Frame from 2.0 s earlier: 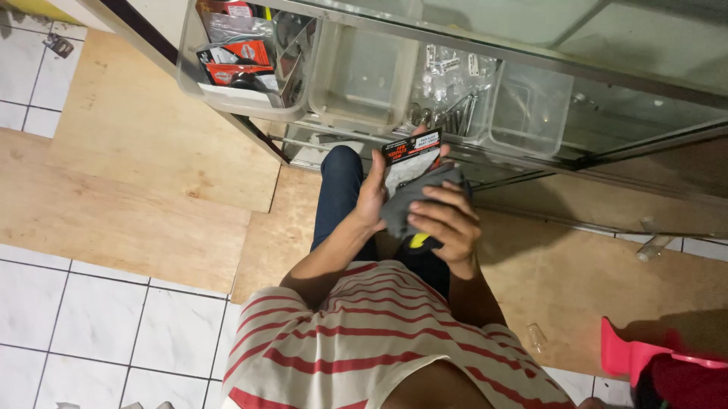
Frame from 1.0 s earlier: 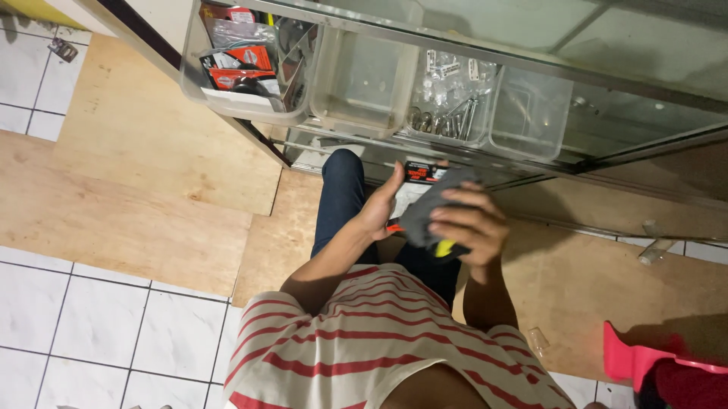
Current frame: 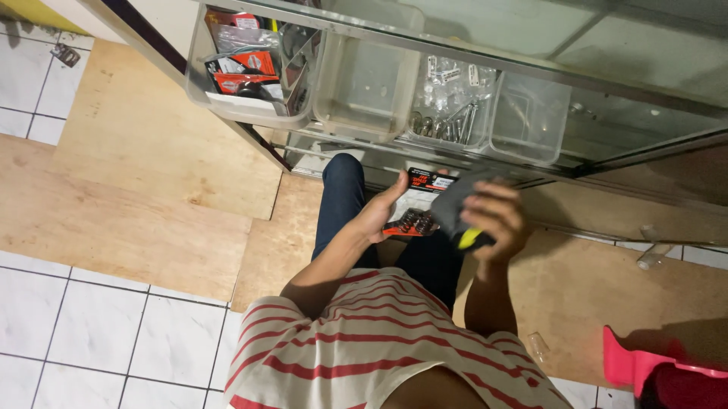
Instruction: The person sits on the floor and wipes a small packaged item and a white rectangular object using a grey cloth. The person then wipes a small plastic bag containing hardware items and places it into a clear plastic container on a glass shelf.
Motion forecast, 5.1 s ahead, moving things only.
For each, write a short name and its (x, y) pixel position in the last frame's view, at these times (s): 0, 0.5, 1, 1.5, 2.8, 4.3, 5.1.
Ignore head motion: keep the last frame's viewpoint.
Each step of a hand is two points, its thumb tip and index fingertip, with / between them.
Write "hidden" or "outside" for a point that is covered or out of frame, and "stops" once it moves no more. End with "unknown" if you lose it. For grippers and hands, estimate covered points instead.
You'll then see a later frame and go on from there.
black and orange pack of springs: (417, 204) (410, 204) (390, 174) (396, 182) (403, 184) (410, 191) (412, 190)
grey cloth with yellow patch: (461, 210) (467, 202) (412, 218) (436, 223) (427, 218) (399, 274) (448, 256)
left hand: (403, 171)/(441, 184) (388, 171)/(434, 181) (363, 158)/(411, 148) (370, 167)/(413, 151) (369, 165)/(429, 159) (376, 166)/(437, 163) (383, 168)/(439, 162)
right hand: (464, 226)/(466, 211) (467, 199)/(474, 193) (418, 229)/(427, 207) (441, 226)/(447, 209) (430, 226)/(441, 211) (428, 301)/(410, 267) (468, 275)/(462, 248)

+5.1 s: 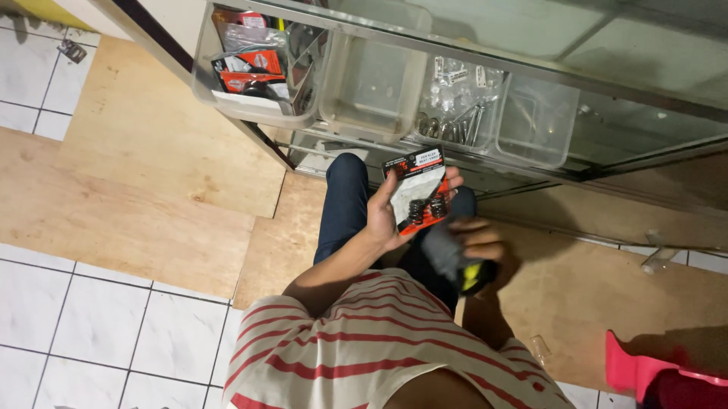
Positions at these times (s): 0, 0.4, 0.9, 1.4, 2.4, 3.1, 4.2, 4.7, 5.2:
grey cloth with yellow patch: (453, 257) (429, 246) (463, 239) (418, 256) (443, 260) (452, 258) (420, 252) (461, 229) (456, 259)
left hand: (389, 168)/(445, 163) (389, 172)/(448, 173) (391, 174)/(447, 172) (387, 173)/(446, 175) (389, 171)/(445, 165) (391, 171)/(445, 167) (397, 173)/(450, 170) (400, 179)/(457, 179) (391, 172)/(447, 167)
right hand: (473, 276)/(467, 249) (426, 260)/(434, 254) (474, 292)/(478, 254) (424, 271)/(425, 269) (471, 278)/(456, 254) (475, 277)/(464, 261) (427, 277)/(427, 257) (475, 234)/(474, 232) (511, 263)/(472, 258)

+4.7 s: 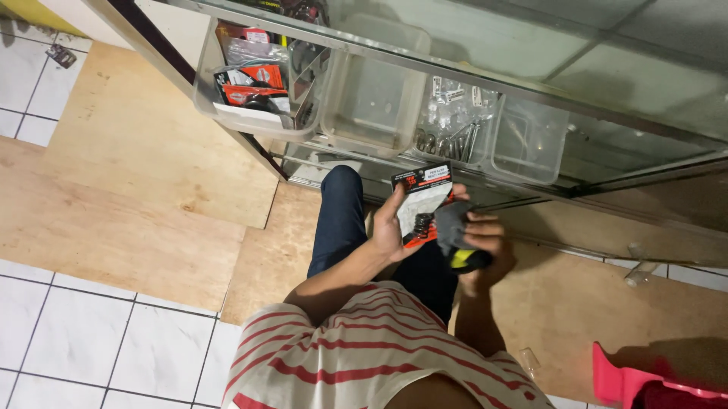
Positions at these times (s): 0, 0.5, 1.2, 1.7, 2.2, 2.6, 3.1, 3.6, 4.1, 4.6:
black and orange pack of springs: (423, 204) (417, 198) (416, 195) (424, 195) (435, 205) (438, 215) (437, 220) (434, 219) (413, 206) (412, 199)
grey cloth with yellow patch: (457, 234) (453, 263) (436, 244) (416, 246) (447, 232) (461, 231) (448, 244) (472, 224) (459, 238) (419, 264)
left hand: (398, 184)/(453, 185) (389, 177)/(443, 173) (378, 175)/(443, 173) (388, 178)/(452, 185) (415, 198)/(453, 207) (444, 231)/(451, 205) (428, 215)/(453, 212) (423, 204)/(439, 209) (386, 187)/(436, 175) (366, 197)/(409, 157)
right hand: (471, 238)/(470, 236) (507, 267)/(468, 263) (442, 263)/(443, 250) (421, 264)/(420, 253) (465, 257)/(459, 225) (477, 261)/(467, 223) (462, 268)/(453, 234) (485, 241)/(484, 217) (462, 250)/(465, 234) (429, 268)/(425, 256)

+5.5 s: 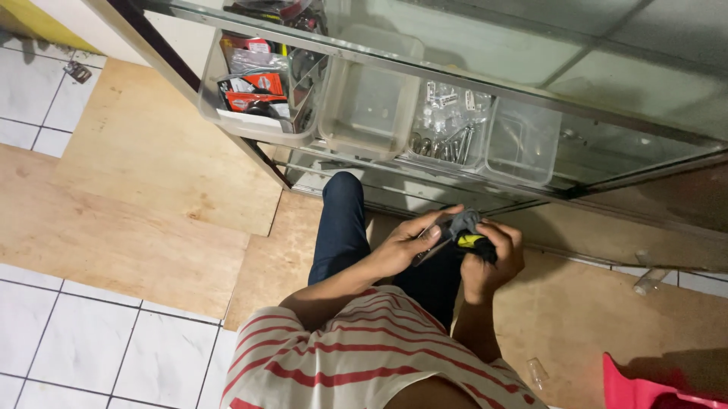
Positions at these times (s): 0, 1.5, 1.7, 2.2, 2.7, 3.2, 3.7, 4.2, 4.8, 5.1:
black and orange pack of springs: (433, 240) (411, 210) (415, 212) (413, 208) (417, 216) (418, 215) (418, 212) (422, 214) (412, 216) (403, 207)
grey cloth with yellow patch: (468, 233) (392, 293) (444, 269) (396, 284) (435, 244) (419, 292) (418, 252) (429, 234) (458, 222) (438, 239)
left hand: (440, 230)/(459, 212) (384, 185)/(423, 165) (392, 190)/(426, 168) (387, 186)/(426, 167) (395, 198)/(439, 182) (390, 189)/(431, 171) (383, 185)/(432, 178) (397, 195)/(450, 194) (388, 192)/(422, 173) (367, 187)/(402, 159)
right hand: (480, 236)/(481, 226) (391, 307)/(394, 301) (484, 285)/(463, 278) (402, 292)/(405, 291) (444, 277)/(447, 256) (466, 322)/(439, 298) (416, 274)/(417, 267) (439, 244)/(434, 238) (469, 236)/(471, 221) (441, 275)/(449, 249)

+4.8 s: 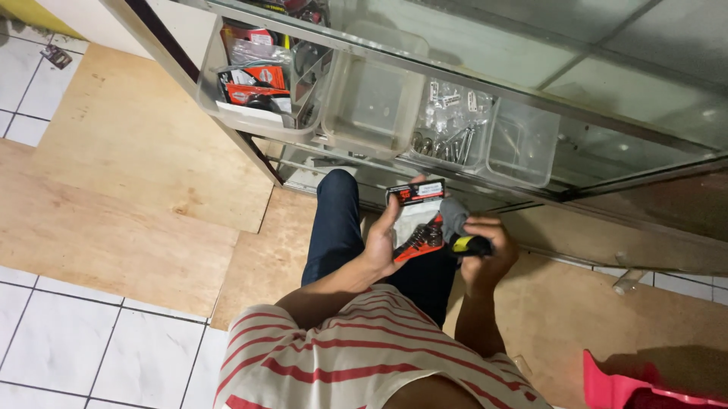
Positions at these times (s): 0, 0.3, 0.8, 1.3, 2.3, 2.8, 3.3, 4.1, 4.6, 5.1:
black and orange pack of springs: (415, 220) (406, 211) (412, 207) (430, 228) (414, 214) (416, 211) (423, 220) (430, 220) (415, 223) (401, 207)
grey cloth with yellow patch: (460, 227) (441, 244) (423, 264) (471, 234) (427, 264) (417, 267) (437, 249) (429, 252) (450, 230) (415, 267)
left hand: (392, 196)/(425, 178) (372, 190)/(406, 163) (374, 189)/(418, 167) (410, 219)/(438, 192) (400, 208)/(423, 173) (399, 194)/(426, 174) (410, 205)/(440, 191) (409, 207)/(450, 206) (395, 196)/(427, 182) (373, 180)/(405, 159)
right hand: (469, 242)/(472, 226) (444, 280)/(450, 253) (432, 292)/(430, 262) (486, 248)/(489, 232) (430, 279)/(432, 265) (423, 307)/(427, 278) (434, 284)/(444, 262) (436, 287)/(436, 261) (455, 239)/(460, 234) (444, 299)/(427, 271)

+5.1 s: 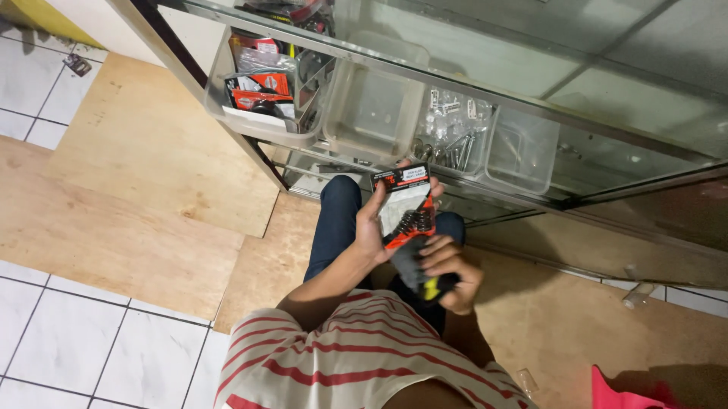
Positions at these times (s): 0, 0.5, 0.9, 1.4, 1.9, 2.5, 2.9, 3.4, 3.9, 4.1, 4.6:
black and orange pack of springs: (405, 207) (412, 207) (414, 212) (404, 229) (386, 251) (381, 261) (382, 246) (387, 247) (387, 258) stops
grey cloth with yellow patch: (417, 267) (425, 251) (444, 279) (432, 261) (417, 274) (417, 269) (426, 259) (418, 271) (423, 260) (448, 243) (444, 244)
left hand: (377, 180)/(410, 160) (383, 183)/(423, 168) (388, 185)/(424, 168) (390, 207)/(421, 193) (364, 229)/(398, 211) (357, 243)/(392, 220) (358, 227)/(402, 219) (364, 229)/(392, 204) (381, 241)/(403, 223) (372, 235)/(395, 215) (367, 237)/(390, 216)
right hand: (446, 299)/(430, 271) (424, 285)/(427, 267) (478, 301)/(460, 277) (428, 287)/(453, 255) (400, 292)/(427, 267) (418, 283)/(431, 263) (413, 266)/(424, 259) (422, 280)/(425, 277) (411, 266)/(425, 257) (443, 245)/(453, 236) (438, 250)/(447, 238)

